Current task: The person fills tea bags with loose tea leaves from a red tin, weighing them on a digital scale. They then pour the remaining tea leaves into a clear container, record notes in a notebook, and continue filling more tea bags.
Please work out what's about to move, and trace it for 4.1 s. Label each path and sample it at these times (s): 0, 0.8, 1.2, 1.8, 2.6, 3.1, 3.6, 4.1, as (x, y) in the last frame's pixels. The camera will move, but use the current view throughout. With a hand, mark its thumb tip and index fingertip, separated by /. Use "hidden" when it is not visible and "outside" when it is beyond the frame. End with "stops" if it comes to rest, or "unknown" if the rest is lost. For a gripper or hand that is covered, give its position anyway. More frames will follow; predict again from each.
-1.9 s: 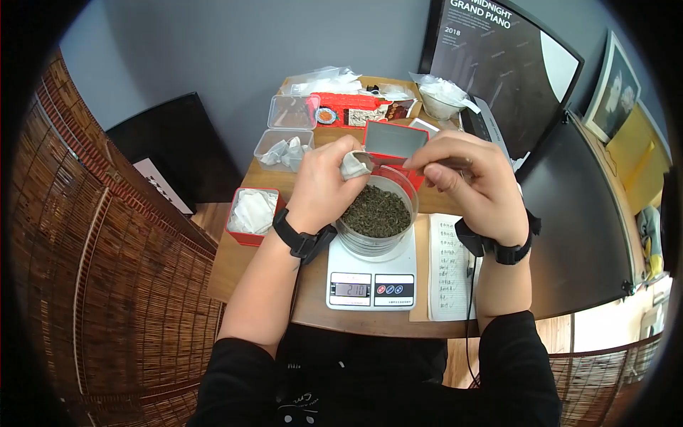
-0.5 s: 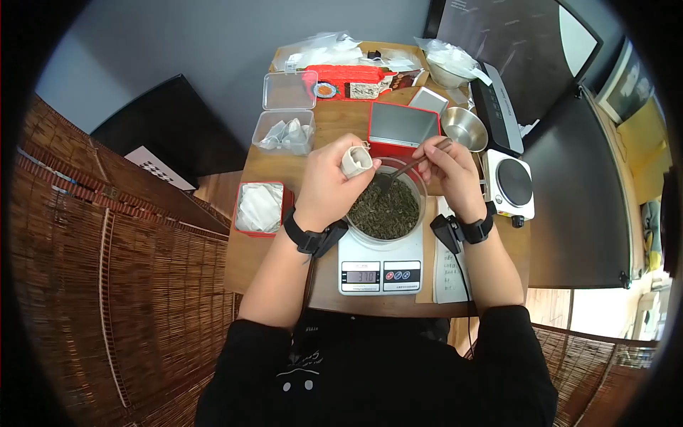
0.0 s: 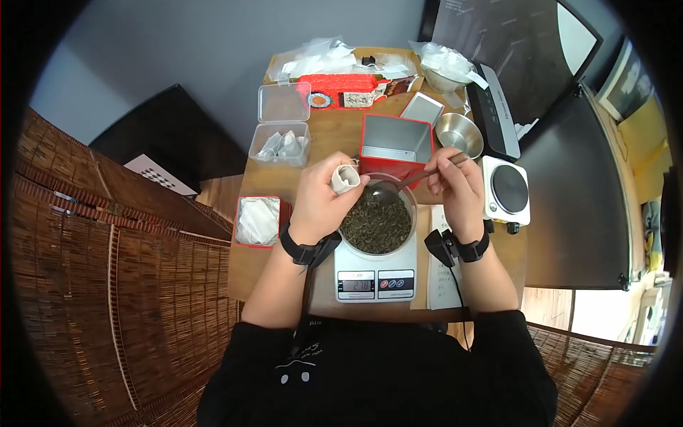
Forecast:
white drawstring tea bag: (345, 179) (368, 173) (370, 180) (374, 174) (343, 195) (361, 218) (331, 209) (332, 209)
metal spoon: (416, 177) (460, 194) (426, 198) (409, 179) (431, 177) (444, 251) (449, 210) (414, 189)
left hand: (365, 178)/(351, 177) (375, 179)/(373, 167) (381, 188)/(380, 172) (385, 181)/(376, 169) (358, 196)/(346, 190) (370, 218)/(364, 206) (358, 209)/(343, 208) (358, 207)/(342, 210)
right hand: (442, 159)/(431, 169) (480, 204)/(472, 201) (445, 218)/(444, 208) (418, 164)/(412, 175) (448, 165)/(436, 170) (453, 264)/(449, 257) (464, 214)/(453, 206) (427, 175)/(414, 182)

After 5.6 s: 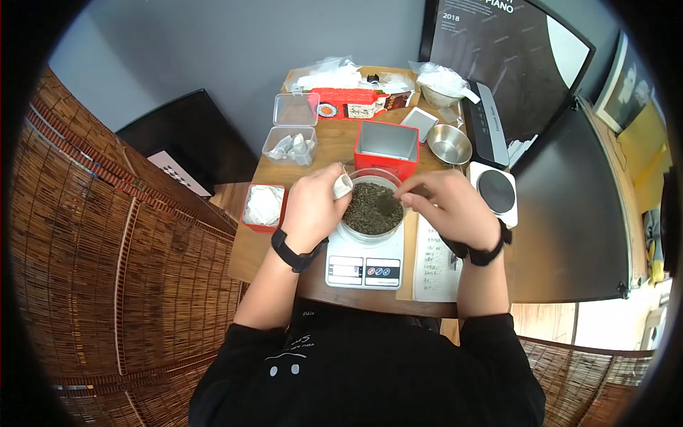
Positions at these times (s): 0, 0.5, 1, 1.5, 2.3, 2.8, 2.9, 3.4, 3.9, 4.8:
white drawstring tea bag: (341, 187) (359, 188) (344, 186) (346, 186) (336, 185) (339, 187) (339, 188) (351, 191) (349, 192) (359, 192)
metal spoon: (397, 195) (402, 184) (411, 166) (411, 179) (417, 180) (398, 182) (402, 176) (412, 169) (402, 196) (400, 189)
left hand: (348, 187)/(341, 175) (345, 194)/(349, 177) (356, 188)/(345, 182) (356, 187)/(345, 179) (353, 184)/(342, 180) (354, 185)/(342, 183) (354, 185)/(342, 183) (357, 190)/(349, 183) (356, 193)/(347, 182) (351, 200)/(354, 181)
right hand: (407, 197)/(403, 193) (407, 172)/(399, 180) (431, 149)/(417, 155) (432, 176)/(423, 175) (433, 169)/(425, 173) (410, 165)/(400, 173) (418, 159)/(407, 167) (437, 160)/(422, 161) (415, 195)/(407, 191) (407, 179)/(400, 184)

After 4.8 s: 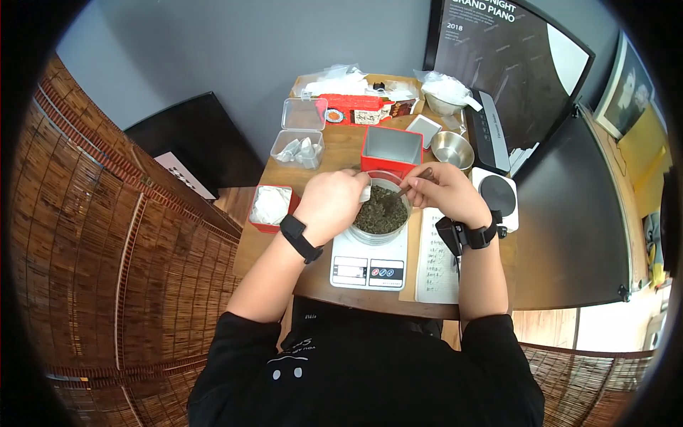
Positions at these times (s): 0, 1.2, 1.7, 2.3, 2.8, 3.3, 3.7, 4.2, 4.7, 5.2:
white drawstring tea bag: (365, 193) (359, 182) (356, 179) (373, 192) (384, 203) (375, 205) (380, 179) (369, 177) (359, 172) (343, 177)
metal spoon: (404, 190) (414, 161) (391, 182) (412, 194) (409, 203) (414, 207) (416, 179) (420, 179) (425, 175) (401, 186)
left hand: (358, 201)/(361, 183) (368, 188)/(363, 171) (372, 183)/(367, 169) (387, 200)/(381, 185) (400, 216)/(395, 203) (402, 222)/(396, 185) (398, 196)/(383, 173) (389, 189)/(379, 175) (374, 182)/(364, 170) (361, 180)/(354, 173)
right hand: (411, 180)/(405, 186) (441, 151)/(427, 155) (413, 204)/(400, 191) (436, 208)/(422, 200) (431, 217)/(419, 206) (430, 215)/(419, 208) (429, 186)/(420, 177) (434, 189)/(427, 179) (437, 183)/(431, 178) (407, 178)/(401, 184)

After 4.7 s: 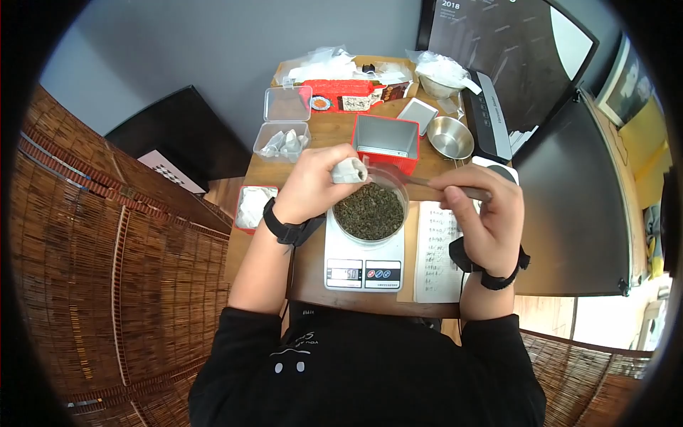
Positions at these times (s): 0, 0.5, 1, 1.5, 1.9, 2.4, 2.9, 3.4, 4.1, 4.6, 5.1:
white drawstring tea bag: (348, 172) (330, 178) (327, 181) (348, 178) (354, 177) (346, 177) (328, 171) (335, 173) (330, 175) (347, 182) (351, 183)
metal spoon: (425, 183) (396, 186) (391, 179) (419, 158) (416, 184) (406, 199) (414, 187) (397, 188) (402, 172) (417, 161) (402, 195)
left hand: (365, 183)/(354, 171) (351, 179)/(343, 172) (349, 180)/(335, 176) (355, 181)/(350, 169) (371, 186)/(360, 169) (373, 187)/(364, 170) (358, 180)/(344, 178) (362, 187)/(348, 184) (345, 178)/(333, 171) (358, 188)/(347, 176) (369, 193)/(359, 174)
right hand: (439, 192)/(432, 186) (403, 177)/(396, 183) (411, 159)/(401, 167) (452, 144)/(433, 148) (435, 194)/(425, 183) (426, 222)/(415, 206) (431, 192)/(425, 185) (406, 176)/(398, 182) (426, 150)/(410, 159) (450, 149)/(429, 152) (422, 210)/(411, 200)

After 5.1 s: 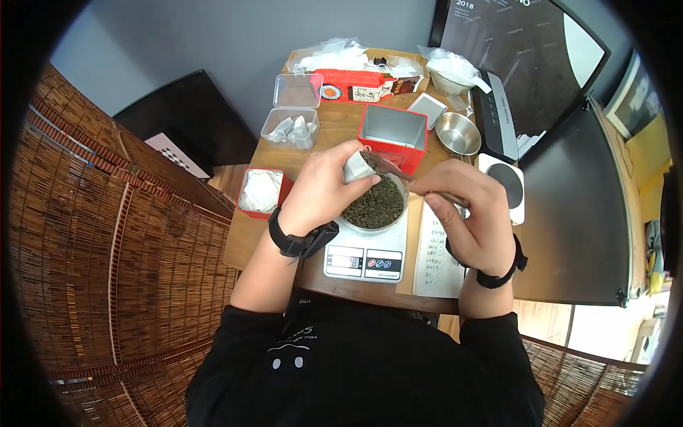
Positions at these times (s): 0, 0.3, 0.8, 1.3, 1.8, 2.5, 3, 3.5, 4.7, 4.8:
white drawstring tea bag: (357, 168) (351, 166) (301, 146) (342, 164) (335, 164) (351, 172) (354, 168) (344, 174) (327, 169) (326, 168)
metal spoon: (409, 179) (401, 182) (403, 184) (400, 169) (407, 157) (420, 163) (417, 175) (424, 192) (431, 177) (431, 177)
left hand: (374, 179)/(366, 159) (376, 183)/(371, 166) (325, 142)/(319, 147) (363, 172)/(349, 168) (346, 171)/(336, 161) (367, 187)/(360, 171) (367, 186)/(370, 169) (351, 184)/(361, 168) (363, 183)/(350, 170) (362, 182)/(347, 174)
right hand: (427, 196)/(417, 185) (423, 209)/(410, 198) (414, 172)/(413, 174) (408, 154)/(397, 164) (434, 137)/(416, 146) (445, 164)/(429, 161) (441, 195)/(429, 182) (448, 210)/(442, 199) (455, 204)/(451, 190) (456, 204)/(450, 192)

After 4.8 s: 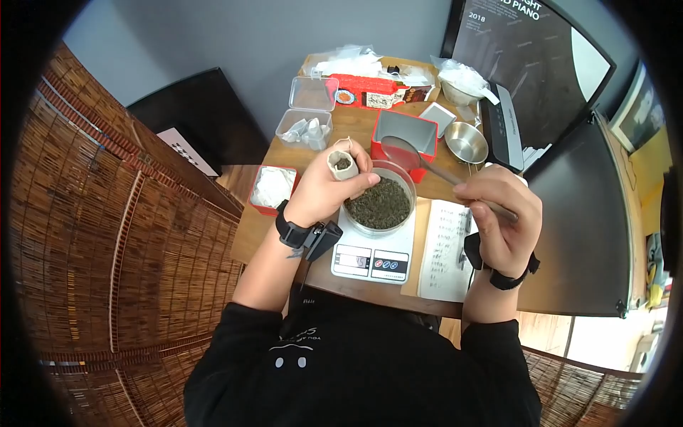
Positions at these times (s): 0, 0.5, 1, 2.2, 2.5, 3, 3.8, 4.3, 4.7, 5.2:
white drawstring tea bag: (341, 165) (344, 165) (344, 161) (367, 163) (352, 153) (369, 162) (384, 194) (380, 192) (386, 197) (389, 199)
metal spoon: (443, 174) (400, 178) (405, 171) (434, 172) (421, 181) (409, 192) hidden hidden hidden hidden
left hand: (376, 180)/(362, 172) (370, 170)/(351, 170) (367, 166)/(353, 166) (385, 180)/(377, 163) (357, 173)/(364, 145) (374, 177)/(378, 152) (384, 181)/(391, 161) (365, 183)/(368, 175) (367, 183)/(363, 182) (376, 183)/(375, 185)
right hand: (465, 200)/(460, 189) (413, 169)/(406, 174) (422, 157)/(409, 163) (452, 193)/(446, 181) (442, 174)/(436, 172) (419, 180)/(421, 161) (401, 178)/(404, 171) (394, 200)/(397, 192) (404, 195)/(407, 186) (406, 191)/(409, 184)

